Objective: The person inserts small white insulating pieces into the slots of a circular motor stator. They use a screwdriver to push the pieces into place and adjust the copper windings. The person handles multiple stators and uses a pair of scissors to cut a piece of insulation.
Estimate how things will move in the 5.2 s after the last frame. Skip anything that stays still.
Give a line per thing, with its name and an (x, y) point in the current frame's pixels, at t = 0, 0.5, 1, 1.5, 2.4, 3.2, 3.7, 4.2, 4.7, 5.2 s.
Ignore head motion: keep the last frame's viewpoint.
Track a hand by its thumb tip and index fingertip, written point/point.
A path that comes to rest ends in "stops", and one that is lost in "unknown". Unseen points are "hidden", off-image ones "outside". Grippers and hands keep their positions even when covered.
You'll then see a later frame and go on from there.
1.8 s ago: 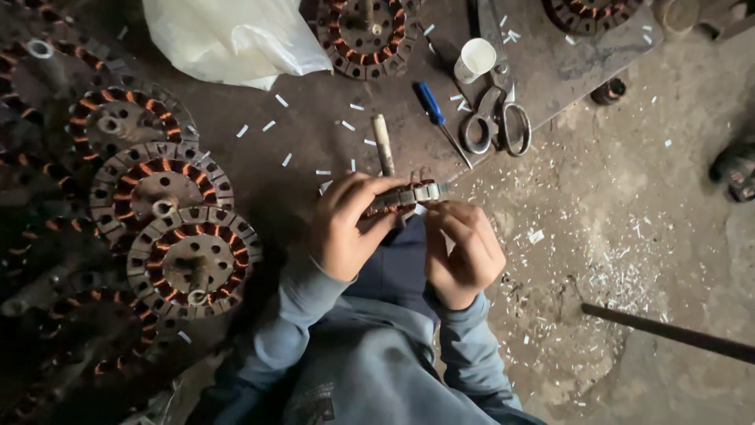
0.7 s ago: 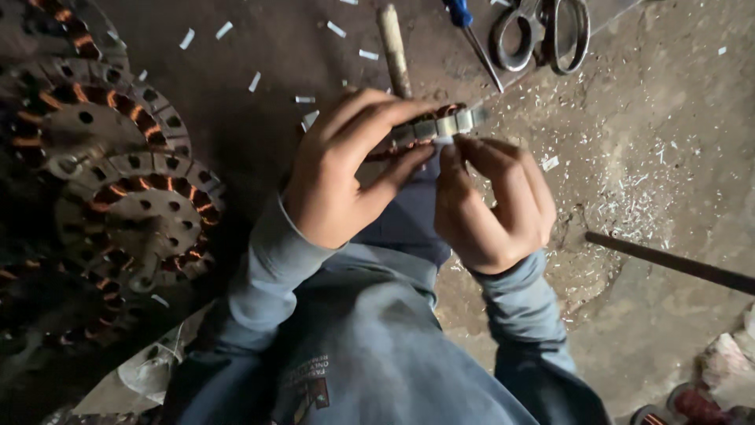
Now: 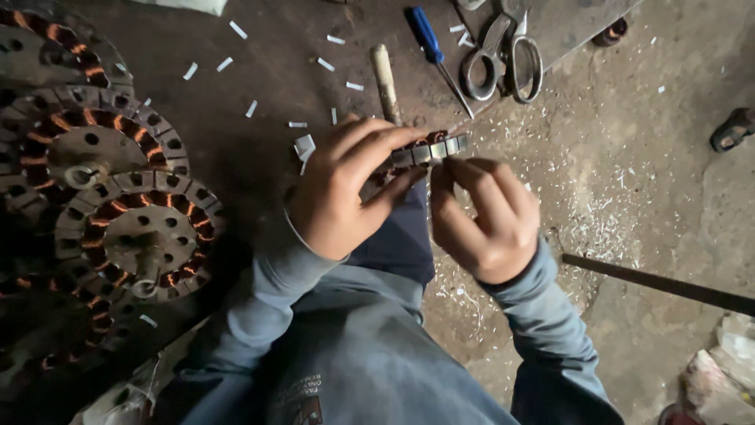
copper-wound stator with metal shaft: (409, 157) (409, 169) (402, 168) (399, 144) (409, 153) (407, 155) (400, 168) (378, 177) (389, 183) (389, 191)
small white insulating piece: (435, 163) (419, 200) (405, 197) (416, 186) (435, 166) (433, 161) (409, 180) (384, 200) hidden hidden
left hand: (414, 172)/(426, 126) (410, 198)/(415, 150) (403, 194)/(415, 150) (418, 161)/(407, 118) (415, 168)/(405, 137) (409, 176)/(418, 127) (407, 199)/(407, 145) (391, 206)/(368, 162) (400, 232)/(386, 187) (392, 229)/(390, 195)
right hand: (452, 183)/(443, 173) (448, 203)/(457, 191) (416, 202)/(433, 191) (462, 186)/(479, 170) (447, 172)/(462, 168) (453, 182)/(444, 172) (439, 204)/(422, 185) (402, 244)/(431, 151) (399, 240)/(435, 180) (390, 244)/(435, 182)

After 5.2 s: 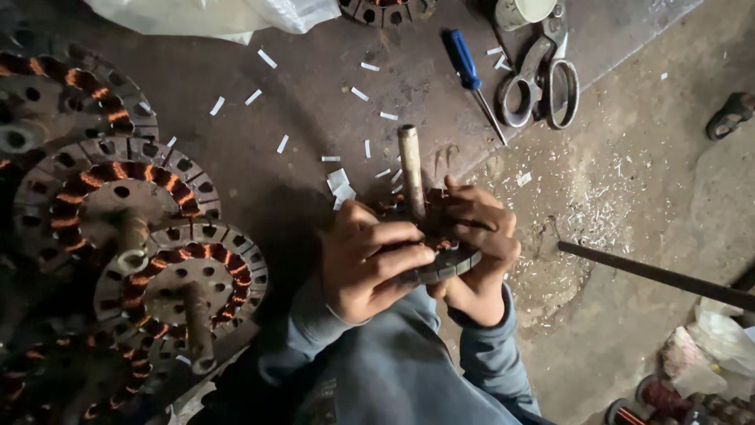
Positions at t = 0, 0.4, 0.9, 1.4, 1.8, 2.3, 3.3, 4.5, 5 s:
copper-wound stator with metal shaft: (422, 238) (428, 245) (421, 221) (421, 218) (416, 213) (417, 214) (419, 223) (379, 194) (328, 256)
blue-handled screwdriver: (475, 86) (475, 86) (475, 86) (463, 83) (521, 68) (563, 220) (546, 279) hidden (440, 108)
left hand: (425, 276)/(428, 250) (436, 271)/(432, 237) (434, 246)/(423, 216) (431, 224)/(421, 199) (417, 218)/(415, 194) (427, 223)/(423, 196) (440, 246)/(421, 204) (384, 226)/(339, 199) (346, 265)/(289, 263)
right hand: (423, 291)/(468, 229) (427, 274)/(468, 214) (421, 240)/(453, 180) (470, 110)/(491, 83) (516, 95)/(532, 81) (580, 241)/(623, 195) (549, 289)/(573, 261) (449, 140)/(442, 121) (368, 199)/(364, 181)

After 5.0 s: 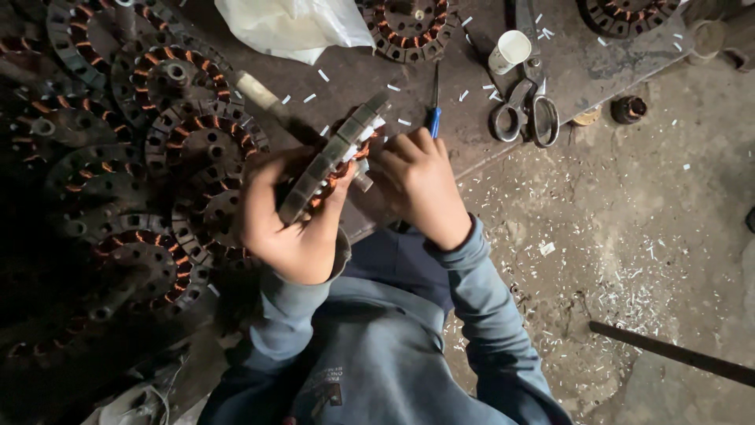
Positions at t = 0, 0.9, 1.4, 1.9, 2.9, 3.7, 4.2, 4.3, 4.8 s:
copper-wound stator with metal shaft: (335, 157) (382, 160) (421, 169) (418, 171) (418, 171) (420, 172) (418, 171) (411, 173) (416, 202)
small white insulating piece: hidden hidden (479, 163) (454, 175) (439, 177) (437, 180) hidden hidden hidden
left hand: (348, 171)/(308, 153) (393, 165)/(371, 147) (429, 174)/(421, 151) (418, 179)/(416, 156) (423, 187)/(420, 151) (426, 186)/(429, 154) (424, 193)/(422, 154) (424, 194)/(414, 155) (425, 237)/(416, 199)
right hand: (379, 179)/(376, 160) (421, 170)/(425, 165) (491, 174)/(499, 158) (461, 191)/(469, 179) (453, 187)/(453, 179) (453, 197)/(445, 181) (436, 218)/(430, 181) (445, 203)/(432, 179) (414, 236)/(435, 187)

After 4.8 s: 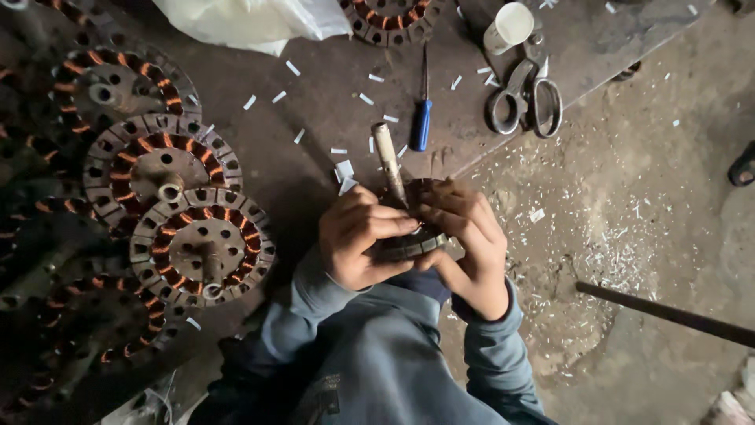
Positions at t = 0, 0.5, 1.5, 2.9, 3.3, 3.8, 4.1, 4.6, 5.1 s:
copper-wound stator with metal shaft: (408, 222) (410, 214) (423, 182) (418, 184) (414, 183) (419, 184) (415, 178) (414, 157) (413, 154)
blue-handled screwdriver: (423, 102) (423, 102) (535, 231) (493, 209) (541, 228) (504, 210) (503, 244) (471, 161) (456, 121)
left hand: (420, 258)/(409, 222) (426, 235)/(411, 202) (435, 199)/(423, 161) (433, 200)/(422, 167) (426, 198)/(417, 168) (435, 202)/(423, 171) (428, 197)/(415, 162) (423, 163)/(400, 138) (417, 165)/(398, 135)
right hand: (408, 258)/(429, 203) (453, 226)/(442, 188) (571, 237)/(611, 215) (477, 197)/(509, 181) (564, 230)/(649, 215) (480, 189)/(523, 185) (469, 223)/(505, 216) (471, 151)/(477, 119) (335, 234)/(352, 198)

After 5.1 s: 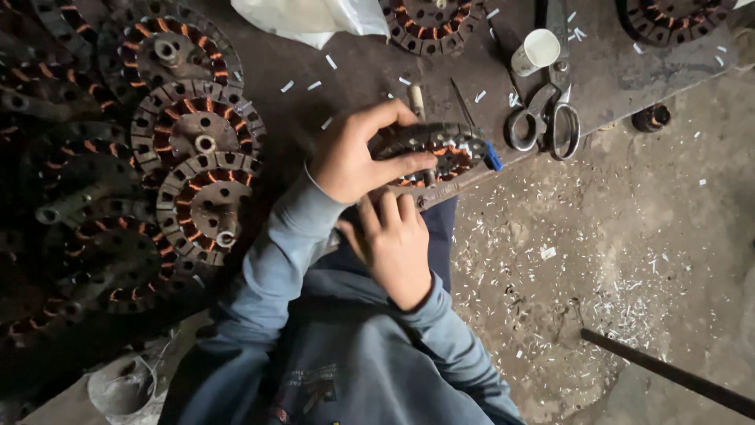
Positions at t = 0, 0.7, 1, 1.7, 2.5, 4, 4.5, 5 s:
copper-wound stator with metal shaft: (427, 152) (426, 157) (427, 161) (430, 168) (431, 174) (440, 175) stops
left hand: (429, 163)/(416, 132) (431, 172)/(420, 143) (434, 180)/(425, 150) (436, 185)/(431, 153) (441, 191)/(438, 161) (437, 196)/(452, 156) (432, 200)/(454, 158) (426, 198)/(453, 159)
right hand: (342, 223)/(363, 191) (342, 252)/(355, 211) (356, 254)/(357, 217) (378, 256)/(369, 233) (482, 199)/(489, 188) (479, 206)/(468, 190) (466, 210)/(460, 198) (465, 231)/(455, 194)

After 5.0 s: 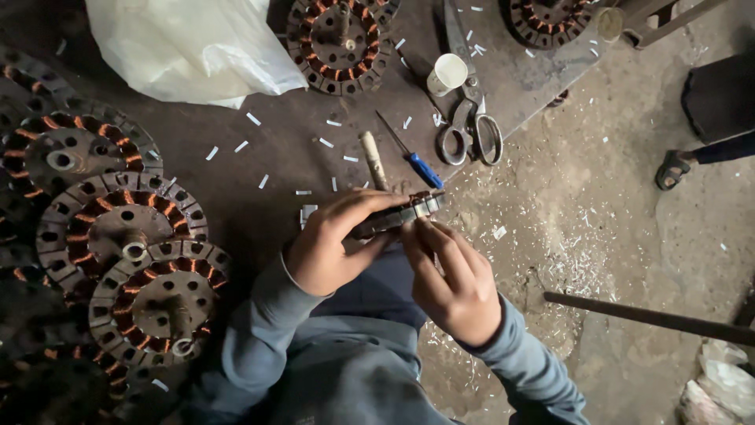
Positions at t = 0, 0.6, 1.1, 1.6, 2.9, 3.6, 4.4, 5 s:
copper-wound stator with metal shaft: (393, 216) (402, 225) (405, 225) (401, 235) (392, 229) (399, 242) stops
blue-handled screwdriver: (410, 153) (410, 153) (410, 153) (410, 153) (594, 251) (490, 300) (464, 329) (569, 366)
left hand: (383, 236)/(401, 197) (394, 255)/(417, 211) (389, 259)/(422, 217) (407, 280)/(408, 229) (401, 262)/(392, 222) (410, 280)/(406, 243) (409, 279)/(422, 252) (412, 287)/(414, 247)
right hand: (428, 259)/(410, 230) (431, 262)/(429, 264) (445, 252)/(443, 257) (426, 258)/(431, 235) (593, 274)/(620, 246) (544, 354)/(537, 318) (458, 337)/(465, 317) outside/(632, 389)

